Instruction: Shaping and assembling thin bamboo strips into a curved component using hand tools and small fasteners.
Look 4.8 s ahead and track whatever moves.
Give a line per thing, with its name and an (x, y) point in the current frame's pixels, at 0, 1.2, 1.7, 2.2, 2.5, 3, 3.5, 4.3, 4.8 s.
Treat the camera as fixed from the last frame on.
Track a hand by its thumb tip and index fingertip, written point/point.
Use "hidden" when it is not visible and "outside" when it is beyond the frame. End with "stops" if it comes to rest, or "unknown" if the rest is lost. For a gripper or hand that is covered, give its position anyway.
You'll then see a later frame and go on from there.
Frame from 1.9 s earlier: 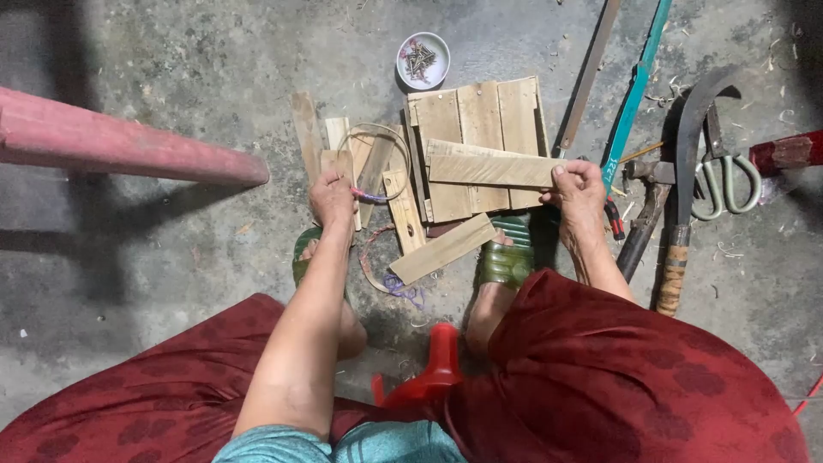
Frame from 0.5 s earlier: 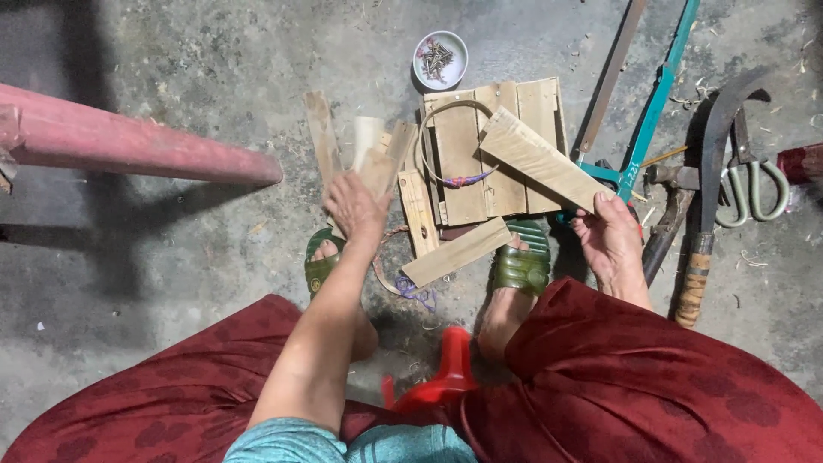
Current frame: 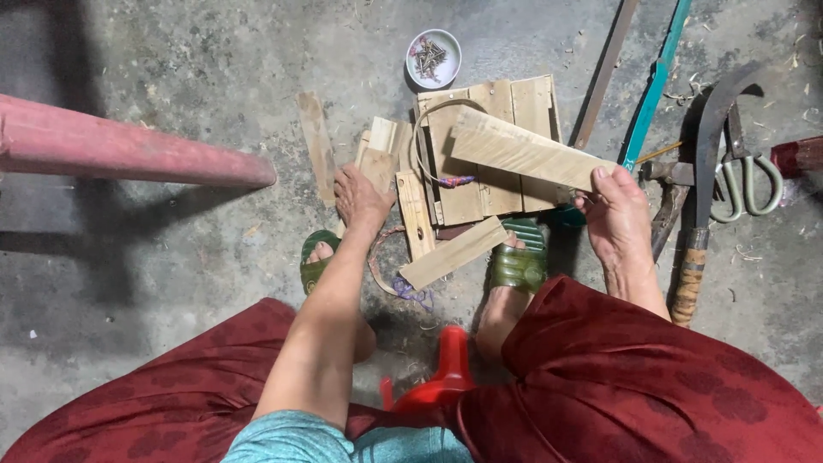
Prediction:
bundle of long wooden slats: (530, 153) (578, 171) (569, 172) (550, 177) (546, 171) (553, 171) (560, 163) (544, 178) (533, 176)
bunch of short wooden slats: (378, 157) (526, 163) (517, 170) (519, 172) (522, 170) (536, 169) (542, 161) (531, 169) (522, 170)
flat pale wooden slat: (453, 253) (453, 253) (453, 253) (453, 253) (453, 253) (453, 253) (461, 244) (519, 181) (518, 180)
left hand: (390, 193)/(352, 170) (539, 194)/(509, 141) (547, 194)/(508, 138) (544, 195)/(518, 146) (541, 194)/(521, 138) (536, 214)/(523, 127) (452, 263)/(448, 245) (514, 207)/(518, 135) (521, 206)/(526, 124)
right hand: (600, 169)/(600, 165) (585, 157)/(589, 152) (533, 213)/(558, 153) (507, 196)/(530, 146) (513, 200)/(541, 138) (520, 188)/(550, 148) (537, 186)/(568, 152) (511, 210)/(546, 147) (501, 227)/(536, 132)

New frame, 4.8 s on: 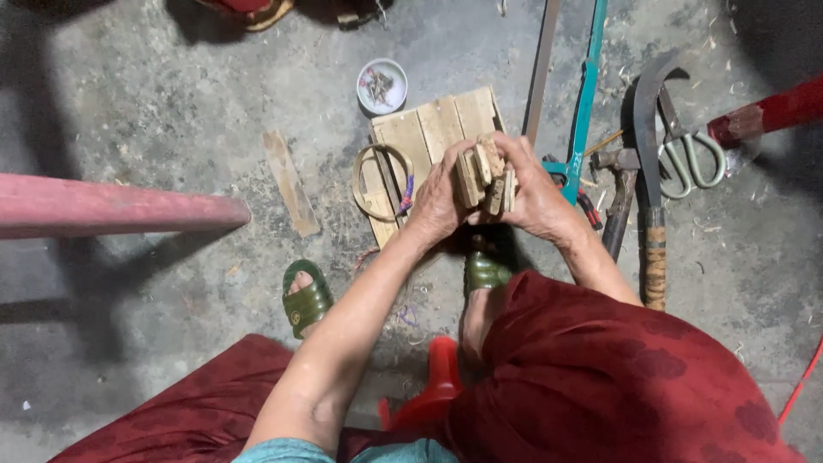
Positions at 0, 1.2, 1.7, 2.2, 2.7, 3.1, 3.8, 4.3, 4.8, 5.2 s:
bundle of long wooden slats: (489, 177) (507, 173) (513, 220) (516, 282) (499, 259) (483, 225) (468, 184) (460, 224) (512, 139) (514, 152)
bunch of short wooden slats: (478, 174) (485, 171) (472, 223) (466, 288) (459, 285) (450, 255) (417, 246) (325, 182) (331, 249) (395, 234)
left hand: (486, 207)/(476, 131) (550, 229)/(495, 153) (586, 293)/(492, 212) (615, 409)/(493, 266) (531, 337)/(451, 213) (498, 267)/(457, 198) (451, 239)/(422, 202) (340, 158)/(320, 158) (346, 246)/(318, 241) (414, 249)/(373, 229)
right hand: (464, 227)/(483, 137) (474, 204)/(493, 171) (507, 312)/(509, 214) (493, 351)/(503, 266) (486, 299)/(502, 268) (462, 254)/(472, 219) (442, 191)/(430, 164) (429, 272)/(414, 212) (475, 169)/(482, 95) (470, 177)/(456, 92)

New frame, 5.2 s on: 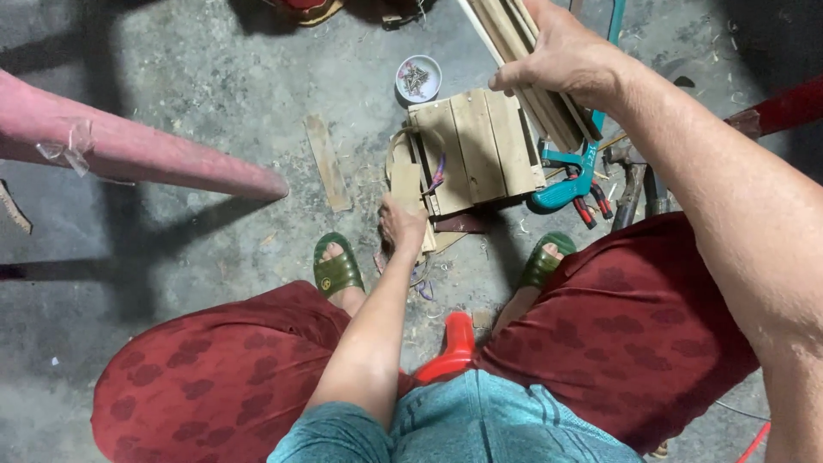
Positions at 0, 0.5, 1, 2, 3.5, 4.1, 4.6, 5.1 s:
bamboo ring with purple binding: (415, 162) (385, 161) (345, 173) stops
bundle of long wooden slats: (536, 67) (518, 68) (525, 79) (520, 82) (639, 43) (610, 27) (614, 61) (553, 66)
bunch of short wooden slats: (408, 199) (404, 213) (390, 219) (390, 180) (378, 163) (369, 164) (364, 164) (459, 75)
wooden slat with dark knot: (423, 228) (423, 228) (423, 228) (408, 188) hidden hidden hidden hidden
left hand: (424, 214)/(388, 194) (418, 217)/(391, 205) (402, 220)/(389, 211) (401, 183)/(382, 163) (391, 171)/(366, 150) (379, 173)/(359, 151) (372, 154)/(343, 140) (475, 92)/(429, 25)
right hand: (502, 87)/(493, 20) (497, 99)/(495, 29) (502, 107)/(500, 36) (497, 115)/(494, 47) (601, 29)/outside (570, 43)/outside (570, 30)/(580, 32) (525, 83)/(532, 42)

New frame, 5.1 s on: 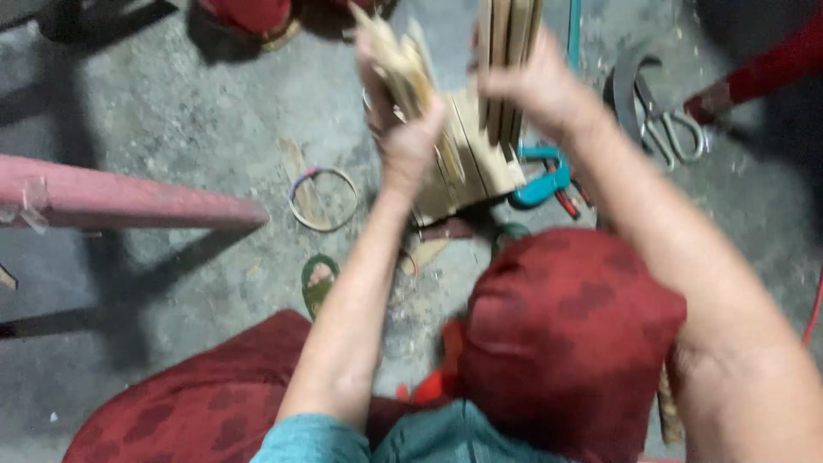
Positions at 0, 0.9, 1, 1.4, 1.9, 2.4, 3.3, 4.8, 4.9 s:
bundle of long wooden slats: (507, 64) (482, 123) (480, 124) (485, 134) (485, 132) (484, 134) (456, 125) (464, 135) (467, 132)
bunch of short wooden slats: (408, 87) (458, 114) (460, 115) (461, 125) (462, 120) (463, 124) (447, 102) (443, 117) (445, 111)
left hand: (431, 99)/(361, 42) (490, 147)/(436, 94) (494, 162)/(447, 107) (492, 157)/(460, 114) (492, 159)/(461, 107) (484, 146)/(435, 105) (493, 144)/(431, 116) (488, 157)/(431, 112) (490, 156)/(433, 109)
right hand: (479, 87)/(480, 41) (460, 158)/(472, 94) (464, 164)/(471, 98) (469, 162)/(470, 120) (470, 162)/(470, 114) (468, 160)/(469, 104) (503, 143)/(509, 85) (597, 344)/(567, 356) (630, 259)/(593, 289)

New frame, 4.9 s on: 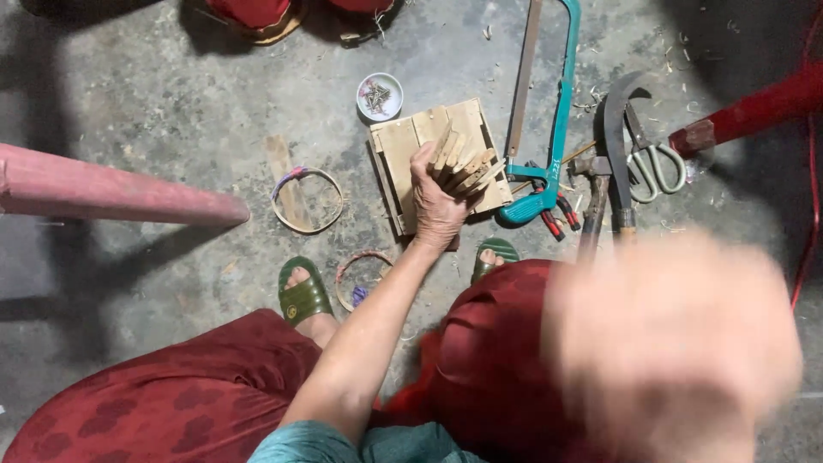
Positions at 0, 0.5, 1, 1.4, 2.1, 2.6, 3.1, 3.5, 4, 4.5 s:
bamboo ring with orange binding: (366, 282) (366, 282) (366, 282) (366, 282) (369, 280) (362, 275) (353, 233) (327, 246) (342, 181) (313, 151)
bundle of long wooden slats: (464, 167) (485, 157) (504, 151) (513, 191) (532, 195) (553, 177) (544, 182) (520, 190) (480, 181) (395, 153)
bunch of short wooden slats: (446, 152) (453, 150) (424, 134) (337, 192) (360, 233) stops
short thin bamboo strip: hidden hidden (409, 263) (409, 263) (415, 259) (431, 246) (352, 177) (349, 164) stops
left hand: (485, 191)/(432, 142) (481, 201)/(451, 143) (447, 149)/(435, 94) (343, 206)/(334, 194) (410, 276)/(399, 255) (410, 261)/(418, 263) (338, 197)/(340, 193) (316, 180)/(314, 203) (332, 118)/(338, 152) (269, 107)/(288, 120)
right hand: (650, 383)/(603, 395) (467, 175)/(495, 146) (512, 132)/(539, 125) (542, 167)/(547, 177) (560, 176)/(560, 185) (594, 161)/(580, 171) (580, 161)/(572, 171) (551, 169)/(545, 177) (490, 156)/(506, 158) (392, 133)/(439, 127)

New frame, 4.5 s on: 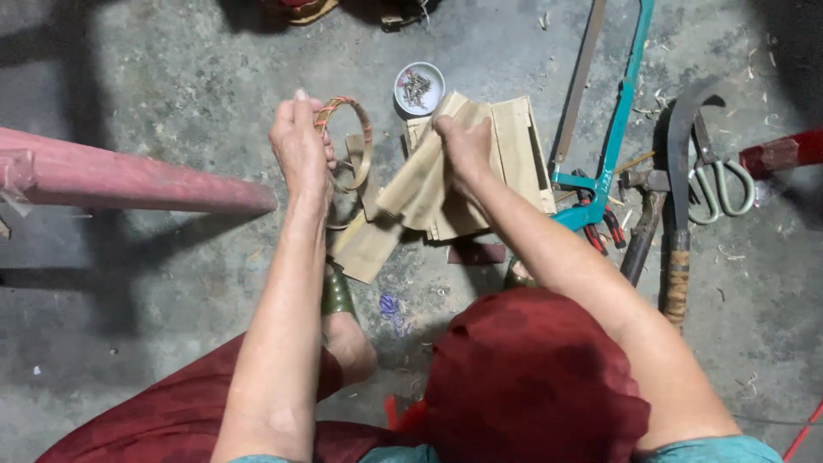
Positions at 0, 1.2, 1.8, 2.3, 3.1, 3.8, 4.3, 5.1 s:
bamboo ring with orange binding: (342, 144) (374, 132) (519, 172) (532, 167) (593, 178) (522, 191) (540, 182) (519, 184)
thick pale wooden slat: hidden (479, 196) (505, 209) (505, 209) (489, 204) (488, 200) (480, 200) (468, 208)
left hand: (297, 95)/(317, 108) (374, 125)/(358, 79) (502, 133)/(503, 108) (484, 142)/(489, 121) (494, 217)/(494, 193) (486, 215)/(489, 185) (484, 212)/(487, 185) (519, 183)/(511, 166)
right hand: (429, 124)/(482, 117) (506, 184)/(510, 181) (529, 172)/(543, 149) (545, 169)/(537, 170) (571, 186)/(568, 183) (535, 204)/(531, 187) (532, 195)/(534, 182) (524, 199)/(526, 190)

